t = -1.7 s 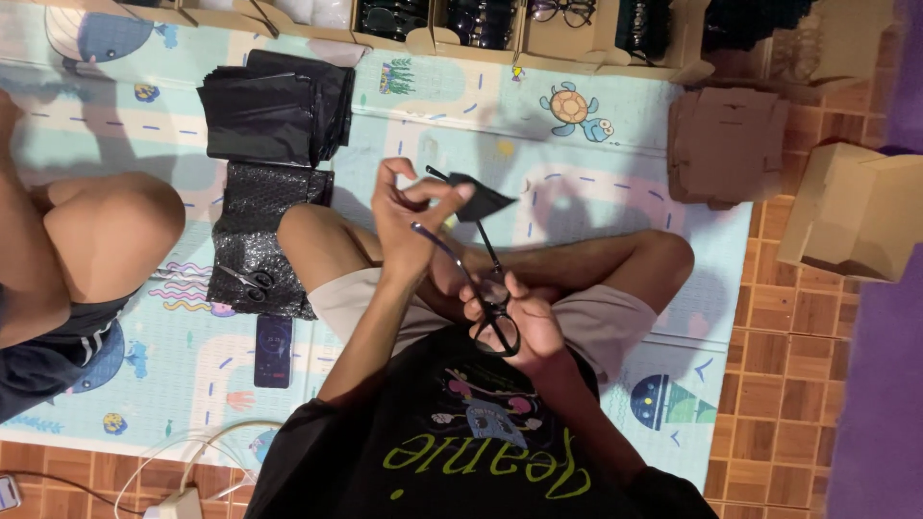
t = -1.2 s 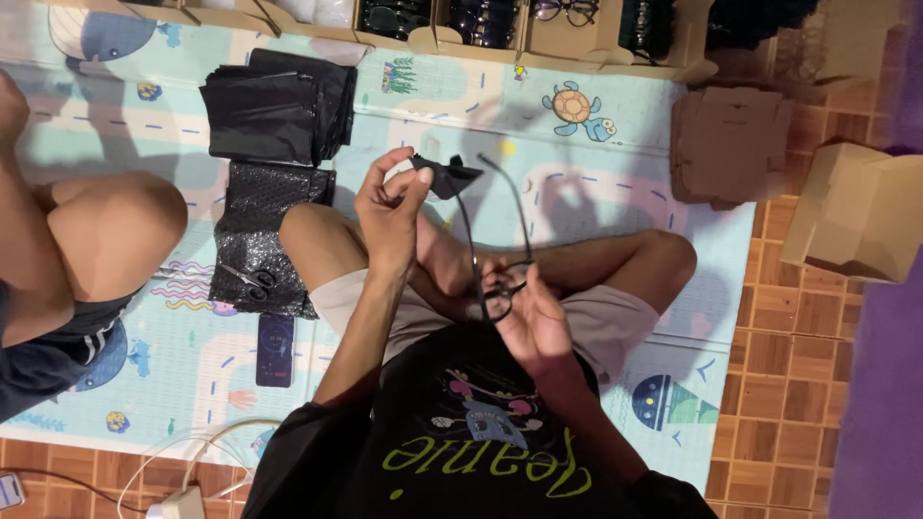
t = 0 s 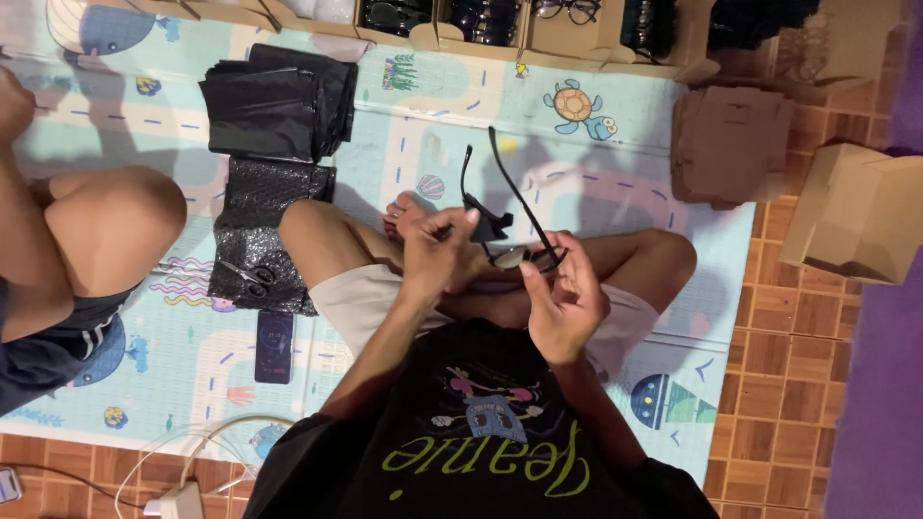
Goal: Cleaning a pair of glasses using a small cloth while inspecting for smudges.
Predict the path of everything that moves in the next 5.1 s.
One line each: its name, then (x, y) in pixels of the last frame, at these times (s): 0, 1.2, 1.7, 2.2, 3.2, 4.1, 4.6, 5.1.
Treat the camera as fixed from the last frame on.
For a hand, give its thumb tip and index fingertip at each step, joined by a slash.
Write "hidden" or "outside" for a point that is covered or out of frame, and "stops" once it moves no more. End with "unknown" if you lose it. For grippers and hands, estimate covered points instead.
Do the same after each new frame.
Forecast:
black-framed eyeglasses: (522, 255) (528, 257) (529, 253) (504, 227) (502, 228) (509, 237) (514, 240) (526, 228)
small black cleaning cloth: (486, 222) (505, 264) (517, 262) (495, 228) (486, 204) (498, 240) (496, 237) (503, 223)
left hand: (472, 217)/(476, 228) (496, 260)/(499, 260) (510, 278)/(506, 260) (494, 240)/(483, 230) (469, 211)/(483, 208) (485, 245)/(492, 220) (446, 242)/(509, 226) (449, 220)/(511, 213)
right hand: (525, 266)/(558, 232) (576, 238)/(553, 235) (570, 233)/(541, 238) (534, 256)/(497, 263) (499, 270)/(528, 228) (513, 270)/(540, 233) (516, 269)/(542, 236) (525, 263)/(549, 230)

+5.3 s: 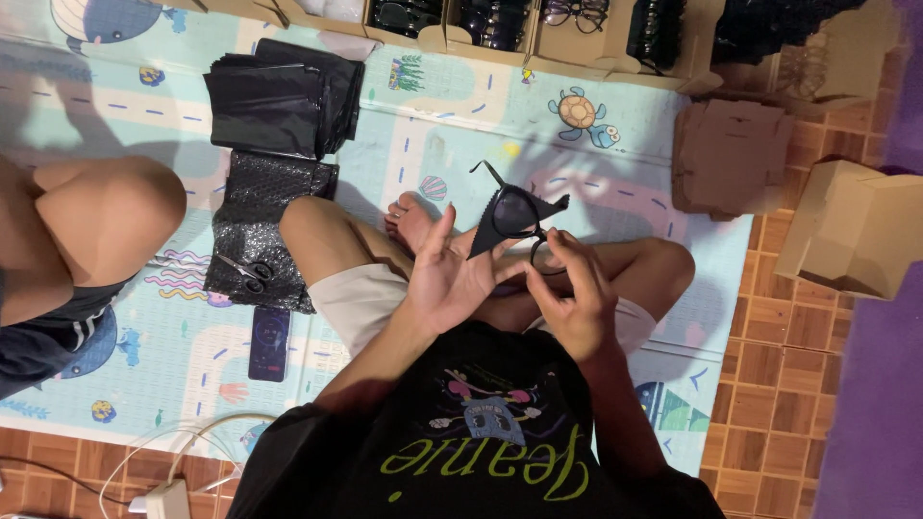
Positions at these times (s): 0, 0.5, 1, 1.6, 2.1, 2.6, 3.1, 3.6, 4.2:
small black cleaning cloth: (508, 221) (505, 209) (505, 220) (515, 224) (517, 208) (522, 213) (498, 205) (503, 218) (429, 164)
left hand: (449, 209)/(518, 211) (473, 211)/(507, 194) (476, 223)/(506, 208) (483, 223)/(519, 198) (455, 197)/(524, 203) (488, 216)/(519, 207) (438, 190)/(497, 200) (498, 230)/(514, 216) (420, 199)/(422, 167)
right hand: (532, 267)/(553, 235) (542, 264)/(566, 229) (543, 257)/(569, 222) (534, 262)/(561, 226) (532, 259)/(556, 228) (532, 260)/(557, 224) (525, 264)/(545, 229) (531, 260)/(554, 223) (532, 261)/(551, 223)

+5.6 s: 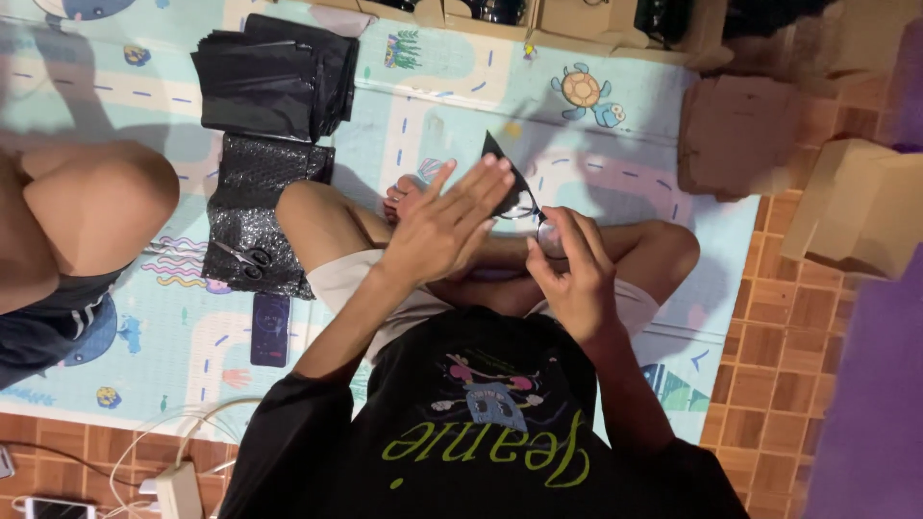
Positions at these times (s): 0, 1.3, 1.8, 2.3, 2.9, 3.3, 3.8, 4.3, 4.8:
black-framed eyeglasses: (532, 212) (517, 226) (528, 219) stops
small black cleaning cloth: (506, 179) (495, 193) (493, 216) (494, 199) (501, 216) (486, 205) (482, 217) (499, 226) (514, 197)
left hand: (488, 222)/(507, 174) (457, 200)/(513, 193) (459, 215)/(494, 207) (464, 207)/(520, 206) (470, 212)/(499, 204) (460, 202)/(510, 198) (457, 209)/(510, 205) (473, 219)/(507, 197) (478, 205)/(521, 197)
right hand: (534, 243)/(549, 209) (521, 257)/(534, 224) (538, 246)/(555, 213) (530, 250)/(546, 216) (537, 244)/(556, 213) (533, 246)/(550, 214) (527, 245)/(543, 214) (534, 248)/(549, 216) (535, 244)/(551, 213)

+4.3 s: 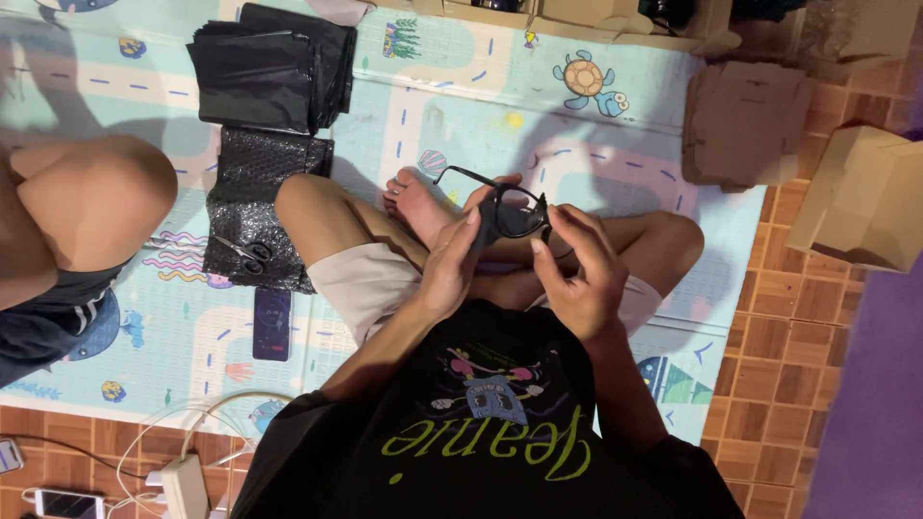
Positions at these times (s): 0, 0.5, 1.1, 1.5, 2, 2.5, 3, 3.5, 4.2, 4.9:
black-framed eyeglasses: (526, 221) (530, 215) (557, 201) (538, 210) (546, 212) (557, 204) (533, 207) (540, 207) (550, 212) (549, 204)
small black cleaning cloth: (502, 219) (517, 189) (430, 163) (512, 162) (530, 176) (435, 140) (513, 163) (526, 166) (540, 176) (549, 194)
left hand: (475, 212)/(509, 189) (480, 197)/(524, 190) (430, 202)/(437, 173) (488, 208)/(502, 160) (505, 218)/(523, 182) (432, 172)/(425, 155) (475, 199)/(466, 202) (501, 212)/(518, 174) (513, 218)/(535, 181) (523, 233)/(546, 199)
right hand: (538, 241)/(553, 209) (538, 237)/(554, 206) (557, 222)/(575, 194) (540, 231)/(551, 199) (546, 228)/(558, 195) (562, 225)/(576, 196) (534, 229)/(544, 196) (539, 227)/(551, 193) (549, 226)/(566, 200) (553, 225)/(566, 188)

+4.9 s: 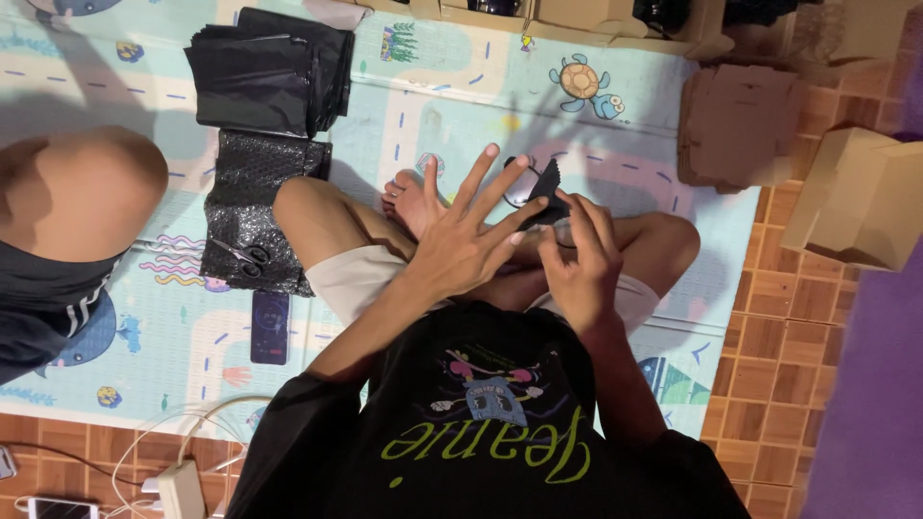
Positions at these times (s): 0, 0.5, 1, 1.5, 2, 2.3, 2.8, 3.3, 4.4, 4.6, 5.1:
black-framed eyeglasses: (545, 206) (554, 206) (545, 211) (539, 217) (546, 227) (542, 228) (548, 224) (550, 219) (532, 224) (542, 226) (542, 247)
small black cleaning cloth: (545, 196) (518, 164) (545, 189) (528, 191) (531, 213) (530, 216) (535, 219) (529, 196) (515, 213) (516, 215) (526, 254)
left hand: (520, 235)/(542, 201) (494, 204)/(513, 173) (516, 235)/(541, 198) (508, 236)/(525, 199) (497, 241)/(526, 196) (494, 247)/(526, 212) (496, 246)/(534, 212) (500, 228)/(522, 191) (480, 245)/(512, 206) (483, 248)/(517, 211) (500, 283)/(530, 262)
right hand: (549, 227)/(562, 190) (554, 225)/(580, 184) (544, 229)/(577, 186) (543, 238)/(566, 192) (545, 238)/(567, 192) (542, 248)/(559, 199) (544, 240)/(583, 183) (546, 233)/(586, 178) (534, 235)/(555, 174) (541, 238)/(562, 176) (548, 269)/(549, 202)

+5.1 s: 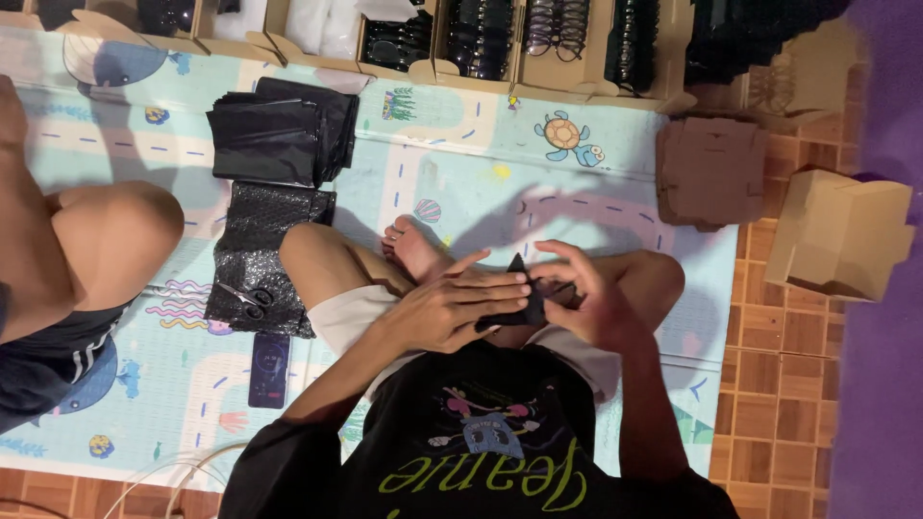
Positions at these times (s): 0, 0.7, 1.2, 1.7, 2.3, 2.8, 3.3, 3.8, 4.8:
black-framed eyeglasses: (534, 290) (536, 286) (548, 281) (539, 277) (548, 267) (544, 268) (541, 280) (543, 325) (521, 290)
small black cleaning cloth: (518, 296) (514, 293) (501, 289) (512, 287) (503, 276) (506, 287) (503, 292) (516, 343) (502, 299)
left hand: (495, 323)/(522, 303) (488, 321)/(518, 299) (481, 318)/(508, 293) (487, 318)/(517, 293) (480, 306)/(510, 275) (480, 316)/(515, 289) (479, 323)/(510, 298) (477, 348)/(509, 338) (482, 310)/(504, 296)
right hand: (540, 309)/(537, 248) (537, 305)/(536, 248) (559, 299)/(563, 243) (540, 293)/(545, 240) (554, 284)/(564, 231) (548, 287)/(556, 239) (548, 298)/(552, 253) (574, 328)/(557, 281) (536, 297)/(536, 259)

